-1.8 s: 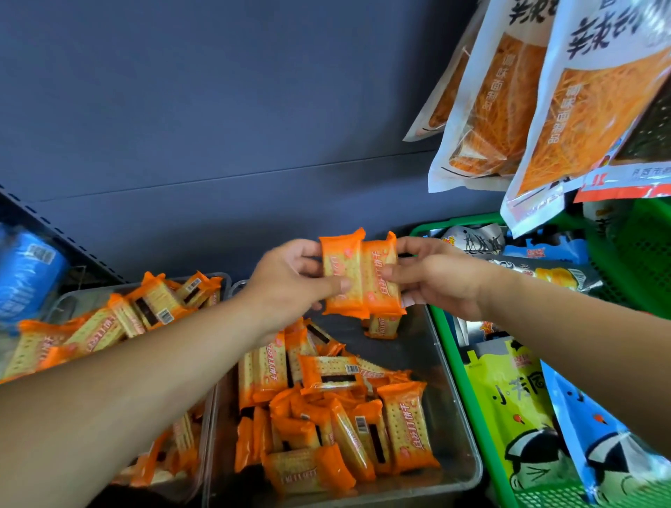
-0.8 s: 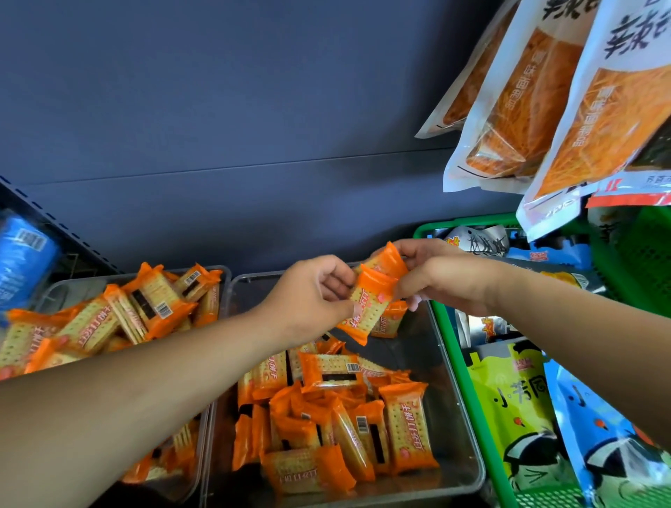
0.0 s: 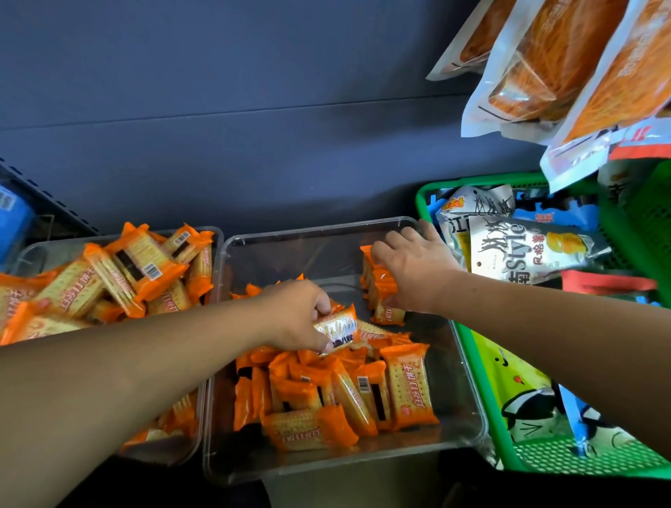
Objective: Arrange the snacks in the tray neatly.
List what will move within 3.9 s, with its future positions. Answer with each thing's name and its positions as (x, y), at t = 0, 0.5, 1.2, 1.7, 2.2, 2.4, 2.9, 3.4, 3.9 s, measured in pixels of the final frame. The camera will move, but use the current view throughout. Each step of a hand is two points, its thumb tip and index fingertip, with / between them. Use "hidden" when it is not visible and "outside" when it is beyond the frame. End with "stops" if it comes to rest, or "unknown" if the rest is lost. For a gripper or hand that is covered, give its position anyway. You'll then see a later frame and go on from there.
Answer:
orange cracker packet: (334, 330) (390, 263) (419, 278) (420, 280) (393, 278) (388, 280) (433, 280) (421, 290) (397, 293)
orange cracker packet: (409, 385) (409, 385) (409, 385) (417, 379) (400, 374) stops
orange cracker packet: (377, 335) (377, 335) (377, 338) (397, 337) (299, 265) (313, 275) (351, 281) stops
orange cracker packet: (372, 395) (372, 395) (372, 395) (372, 395) (372, 395) (372, 395) (390, 398) (393, 401) (339, 348)
orange cracker packet: (307, 429) (307, 429) (307, 429) (307, 429) (307, 429) (307, 429) (307, 429) (318, 440) (341, 438)
left hand: (335, 344)/(329, 321) (398, 298)/(367, 279) (403, 366)/(378, 327) (422, 380)/(421, 331) (298, 268)/(270, 265) (316, 271)/(310, 235) (415, 365)/(400, 330) (391, 409)/(377, 396) (322, 330)/(302, 330)
right hand: (384, 299)/(375, 252) (385, 219)/(393, 258) (415, 260)/(410, 255) (414, 260)/(409, 255) (389, 258)/(384, 255) (384, 263)/(380, 255) (423, 259)/(419, 255) (411, 277)/(413, 261) (400, 262)/(386, 251)

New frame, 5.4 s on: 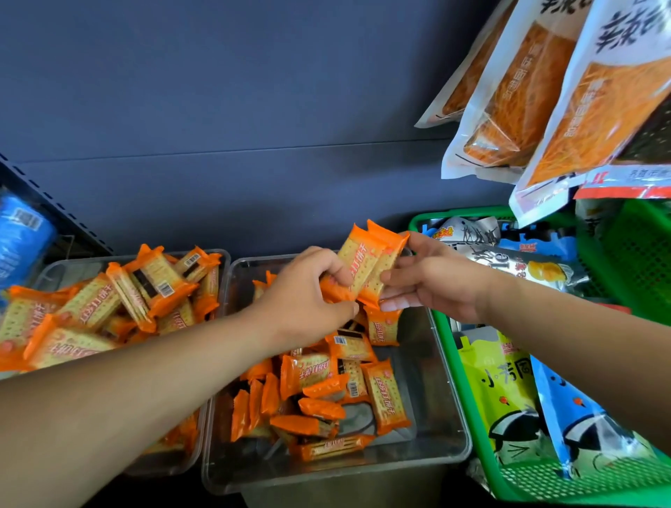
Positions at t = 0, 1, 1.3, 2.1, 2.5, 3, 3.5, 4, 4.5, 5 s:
orange cracker packet: (382, 267) (394, 287) (397, 294) (375, 317) (384, 314) hidden hidden hidden hidden hidden
orange cracker packet: (385, 396) (385, 396) (385, 396) (385, 396) (385, 396) (385, 396) (397, 404) (396, 413) (395, 363) (399, 380)
orange cracker packet: (354, 262) (415, 298) (422, 303) (381, 330) (390, 334) hidden hidden hidden hidden hidden
orange cracker packet: (351, 347) (351, 347) (359, 351) (338, 304) (332, 306) (383, 342) (412, 331) (402, 343) (417, 302) (411, 303)
left hand: (359, 310)/(347, 279) (374, 270)/(374, 254) (349, 372)/(348, 342) (335, 321)/(332, 308) (328, 307)/(339, 298) (371, 333)/(382, 319) (390, 404)/(386, 374) (392, 412)/(391, 381) (388, 355)/(386, 338) (386, 357)/(379, 327)
right hand: (382, 286)/(377, 259) (396, 297)/(402, 284) (403, 307)/(403, 272) (374, 331)/(379, 304) (388, 334)/(386, 305) (392, 348)/(377, 303) (408, 326)/(406, 308) (402, 341)/(396, 314) (411, 297)/(409, 282) (412, 299)/(402, 273)

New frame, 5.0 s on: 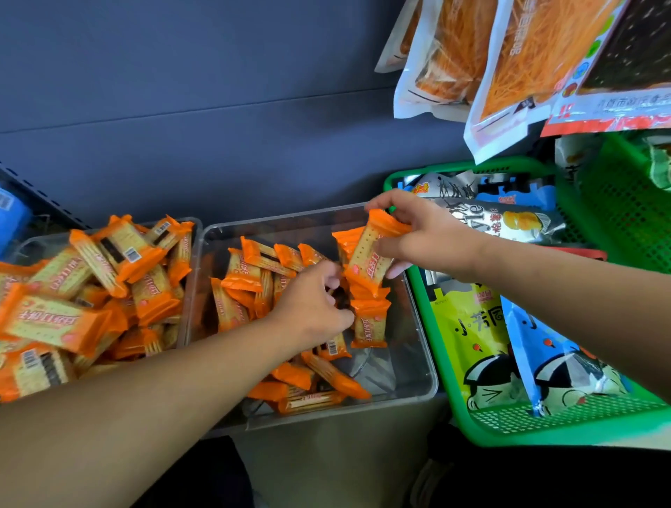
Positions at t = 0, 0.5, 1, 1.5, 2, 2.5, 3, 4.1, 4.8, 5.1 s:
orange cracker packet: (369, 322) (369, 322) (369, 322) (368, 337) (357, 350) hidden hidden hidden hidden hidden
orange cracker packet: (374, 251) (369, 311) (359, 292) (361, 300) hidden hidden hidden hidden hidden hidden
orange cracker packet: (335, 376) (335, 376) (357, 382) (352, 382) (275, 353) (343, 339) (355, 347) hidden hidden hidden
orange cracker packet: (333, 344) (333, 344) (333, 344) (333, 344) (333, 344) (333, 344) (330, 340) (372, 324) (372, 348) (376, 366)
left hand: (358, 310)/(349, 282) (353, 307)/(348, 279) (345, 385)/(355, 361) (350, 377)/(350, 374) (313, 311)/(327, 317) (295, 395)/(304, 371) (317, 314)/(320, 326) (339, 312)/(357, 291) (317, 379)/(321, 375) (306, 365)/(312, 356)
right hand: (378, 250)/(367, 224) (352, 285)/(343, 261) (367, 314)/(369, 304) (373, 324)/(373, 306) (345, 299)/(344, 277) (366, 321)/(362, 300) (372, 338)/(362, 312) (380, 315)/(369, 284) (371, 344)/(369, 319) (376, 350)/(365, 334)

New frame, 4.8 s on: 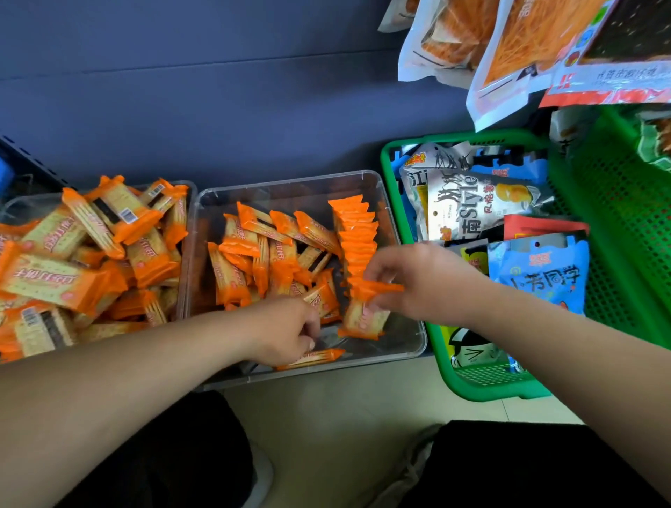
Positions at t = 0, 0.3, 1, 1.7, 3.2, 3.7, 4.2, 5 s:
orange cracker packet: (367, 309) (369, 327) (369, 335) stops
orange cracker packet: hidden hidden hidden hidden (321, 277) (331, 283) (288, 259) (255, 205)
orange cracker packet: hidden hidden hidden hidden hidden (309, 297) (262, 303) (225, 241)
left hand: (313, 338)/(316, 335) (302, 325)/(308, 318) (315, 349)/(302, 354) (296, 277)/(292, 285) (306, 245)/(303, 243) (334, 282)/(319, 245) (291, 283)/(289, 255) (202, 214)/(199, 197)
right hand: (366, 305)/(364, 283) (369, 313)/(359, 298) (352, 301)/(355, 284) (340, 242)/(348, 243) (334, 219)/(336, 223) (341, 225)/(340, 228) (312, 245)/(305, 231) (274, 199)/(277, 186)

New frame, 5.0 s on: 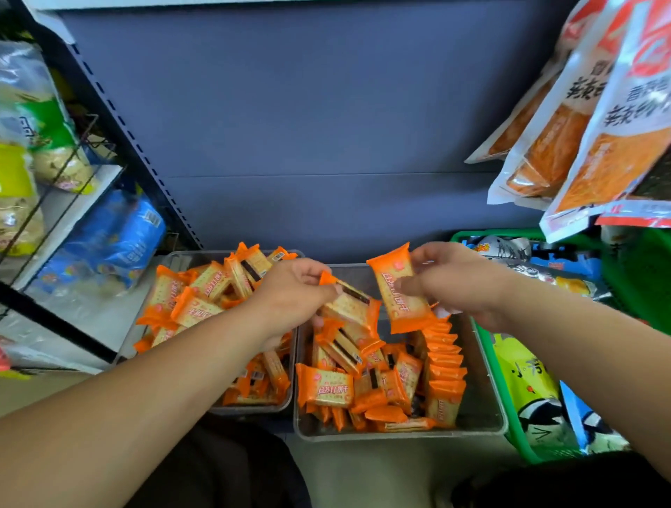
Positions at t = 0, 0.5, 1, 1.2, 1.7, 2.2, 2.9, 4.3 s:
orange cracker packet: (401, 288) (413, 269) (411, 270) (410, 276) (418, 318) (427, 309) (413, 291) (393, 292)
orange cracker packet: (349, 306) (385, 255) (390, 256) (396, 268) (408, 310) (418, 304) (400, 289) (393, 300)
orange cracker packet: (325, 386) (325, 386) (325, 386) (325, 386) (326, 401) (378, 299) (388, 284) (392, 306)
left hand: (339, 285)/(336, 272) (396, 274)/(377, 260) (398, 290)/(382, 249) (410, 295)/(390, 266) (338, 400)/(343, 373) (369, 318)/(388, 287) (386, 277)/(391, 278) (347, 309)/(350, 293)
right hand: (398, 281)/(400, 272) (418, 263)/(416, 253) (415, 245)/(403, 250) (400, 262)/(407, 261) (402, 303)/(414, 286) (411, 297)/(420, 279) (404, 285)/(405, 267) (386, 308)/(388, 275)

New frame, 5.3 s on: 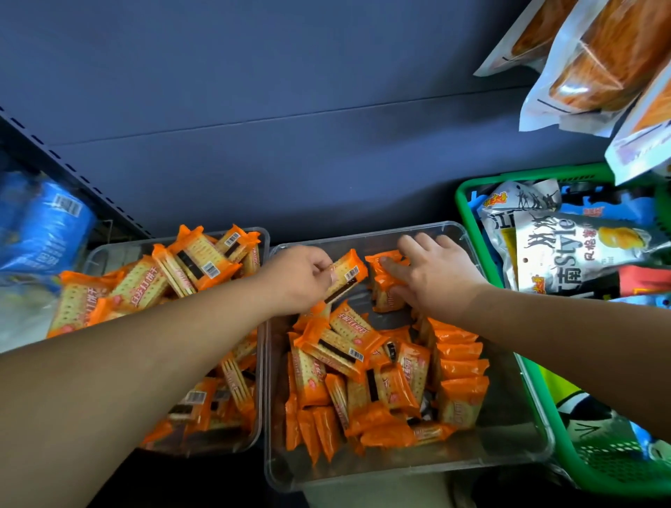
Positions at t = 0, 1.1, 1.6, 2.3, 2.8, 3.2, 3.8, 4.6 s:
orange cracker packet: (389, 292) (412, 300) (412, 300) (412, 300) (412, 300) hidden hidden hidden
orange cracker packet: (342, 275) (403, 257) (407, 273) (437, 245) (426, 245) (394, 285) (391, 303) (397, 302)
orange cracker packet: (413, 372) (413, 372) (413, 372) (413, 372) (399, 344) (345, 319) (349, 302) (436, 276)
left hand: (334, 271)/(333, 276) (393, 272)/(386, 259) (383, 242)/(378, 236) (413, 372)/(399, 329) (397, 345)/(372, 325) (341, 322)/(321, 313) (345, 297)/(336, 289) (372, 350)/(380, 327)
right hand: (388, 284)/(378, 249) (414, 237)/(402, 231) (395, 281)/(385, 256) (423, 251)/(429, 234) (423, 251)/(421, 228) (390, 273)/(391, 263) (389, 301)/(378, 265) (418, 275)/(416, 253)

